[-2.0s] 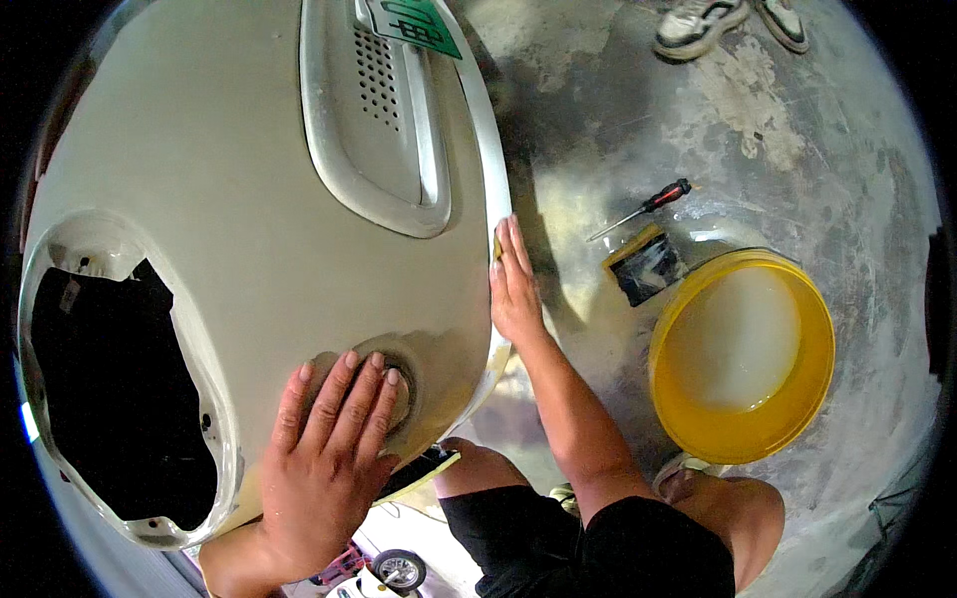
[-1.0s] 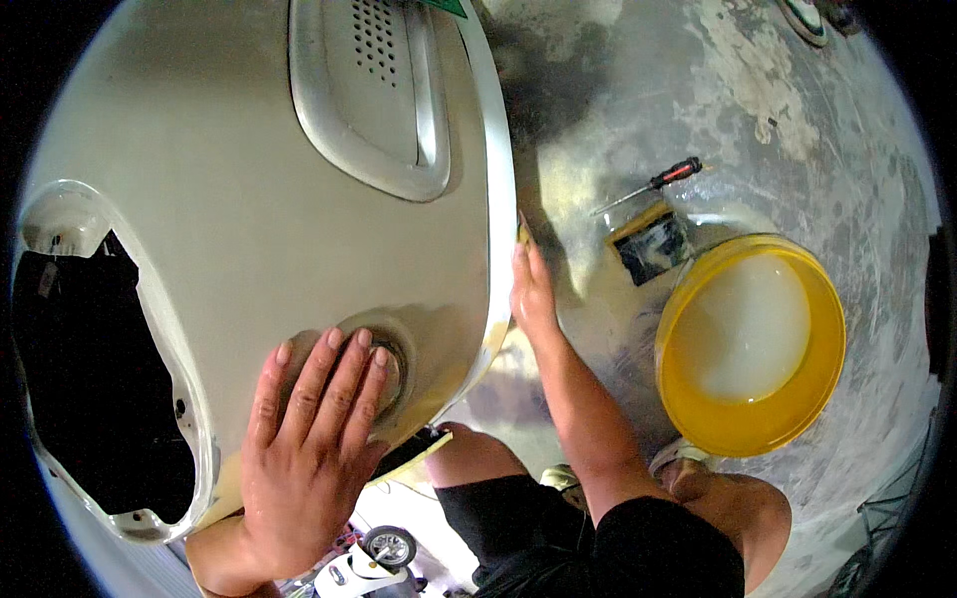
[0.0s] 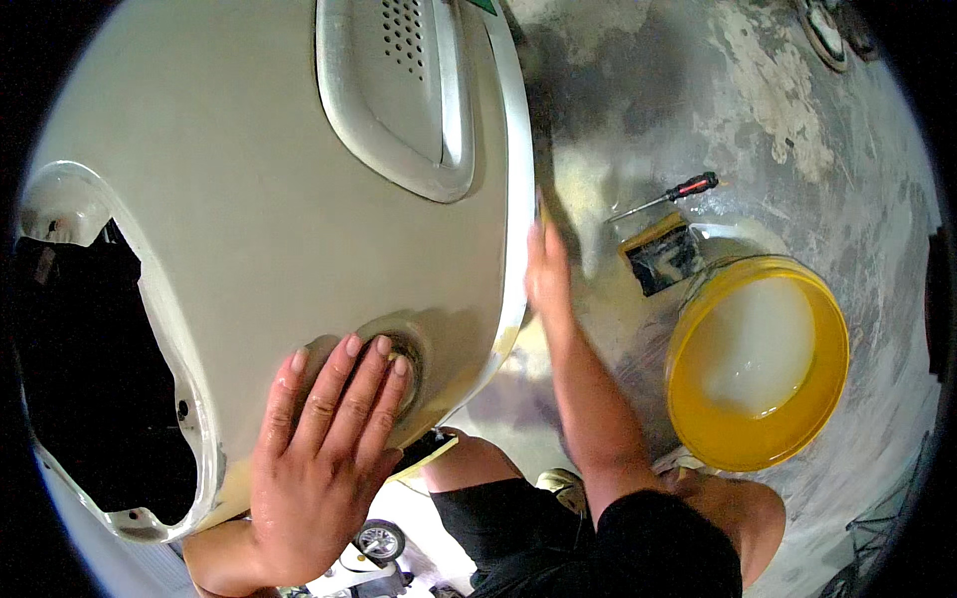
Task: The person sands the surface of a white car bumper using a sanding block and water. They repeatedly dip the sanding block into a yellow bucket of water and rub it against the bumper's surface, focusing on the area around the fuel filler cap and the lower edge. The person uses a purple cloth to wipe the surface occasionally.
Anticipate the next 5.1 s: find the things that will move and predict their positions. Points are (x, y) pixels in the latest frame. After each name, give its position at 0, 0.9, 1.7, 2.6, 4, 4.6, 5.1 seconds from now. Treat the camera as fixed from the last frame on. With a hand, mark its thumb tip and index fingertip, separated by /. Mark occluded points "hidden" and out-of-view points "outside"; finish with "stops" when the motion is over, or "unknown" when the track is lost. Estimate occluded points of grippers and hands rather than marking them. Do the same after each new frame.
yellow sanding block with dark sandpaper: (540, 214) (539, 189) (484, 366) (452, 399) (749, 277) (579, 276) (553, 187)
left hand: (391, 466)/(392, 367) (391, 442)/(408, 350) (370, 418)/(404, 361) (385, 408)/(414, 351) (403, 423)/(429, 358) (411, 428)/(449, 365) (407, 432)/(436, 373)
right hand: (533, 227)/(535, 198) (530, 205)/(543, 164) (476, 384)/(485, 352) (452, 423)/(457, 392) (746, 291)/(753, 280) (569, 285)/(578, 260) (547, 202)/(554, 169)

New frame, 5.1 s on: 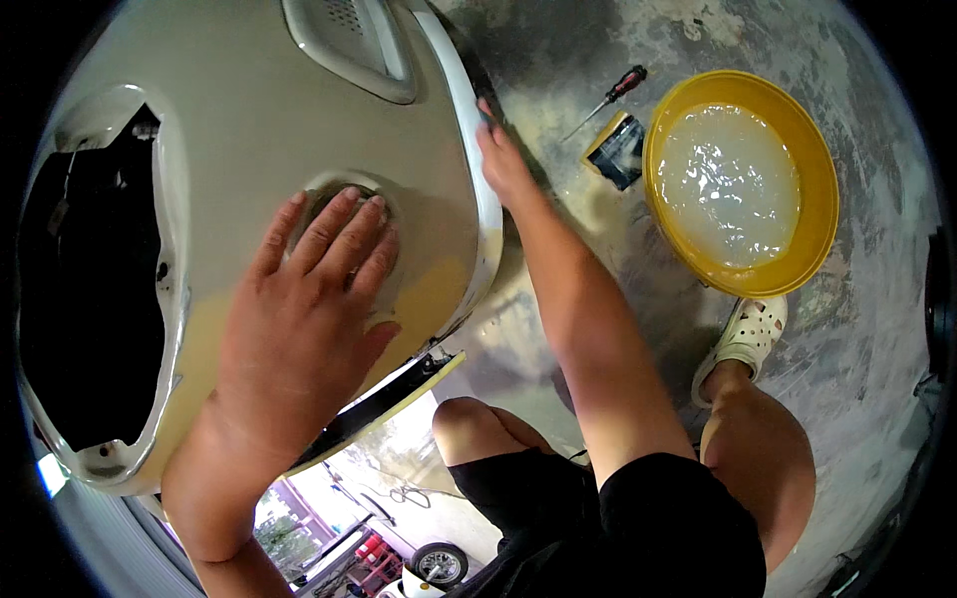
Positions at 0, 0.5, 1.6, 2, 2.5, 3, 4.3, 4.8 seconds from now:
yellow sanding block with dark sandpaper: (487, 120) (486, 85) (485, 308) (510, 260) (487, 304) (473, 324) (470, 298) (465, 321)
right hand: (485, 131)/(485, 108) (477, 87)/(481, 71) (492, 292)/(481, 286) (509, 244)/(493, 242) (493, 294)/(474, 287) (475, 308)/(459, 301) (477, 328)/(474, 284) (476, 344)/(467, 303)

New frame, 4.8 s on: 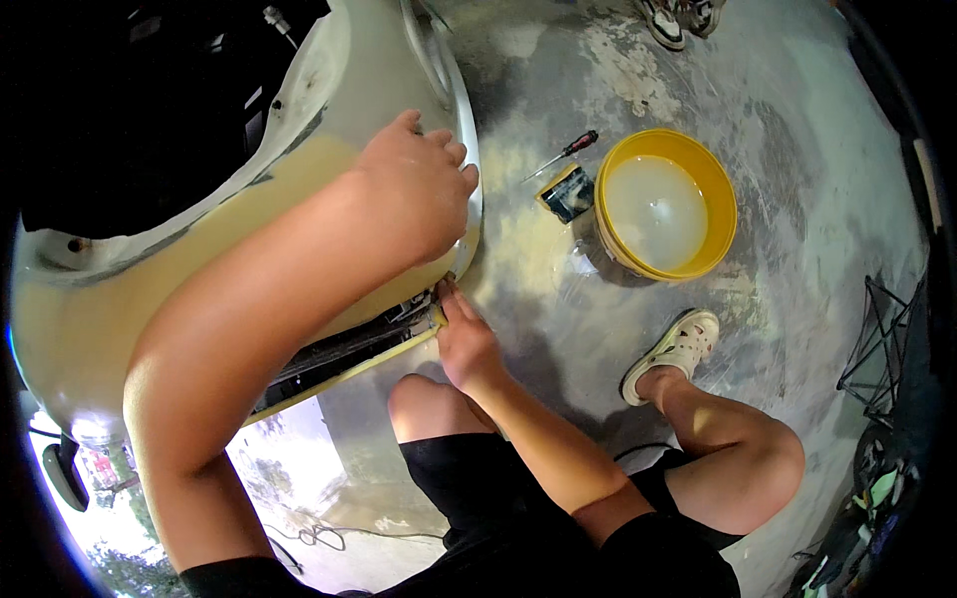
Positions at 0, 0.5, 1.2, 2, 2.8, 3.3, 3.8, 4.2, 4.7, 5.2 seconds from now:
yellow sanding block with dark sandpaper: (443, 299) (435, 309) (475, 261) (642, 218) (477, 327) (455, 273) (463, 261) hidden hidden hidden
curved gray wheel arch trim with yellow edge: (338, 377) (338, 377) (338, 377) (338, 377) (346, 398) (335, 390) (345, 378) (341, 374) (334, 359) (329, 367)
left hand: (448, 232)/(460, 171) (444, 233)/(453, 174) (451, 200)/(467, 152) (506, 292)/(512, 290) (443, 395)/(454, 378) (446, 395)/(441, 368) (449, 388)/(444, 356) (447, 384)/(445, 355) (449, 371)/(449, 336) (448, 384)/(448, 350)
right hand: (449, 321)/(446, 283) (447, 336)/(436, 299) (488, 270)/(464, 236) (647, 225)/(648, 213) (503, 322)/(464, 324) (480, 266)/(445, 271) (488, 257)/(458, 261) (496, 234)/(470, 234) (513, 229)/(486, 230) (497, 249)/(469, 252)

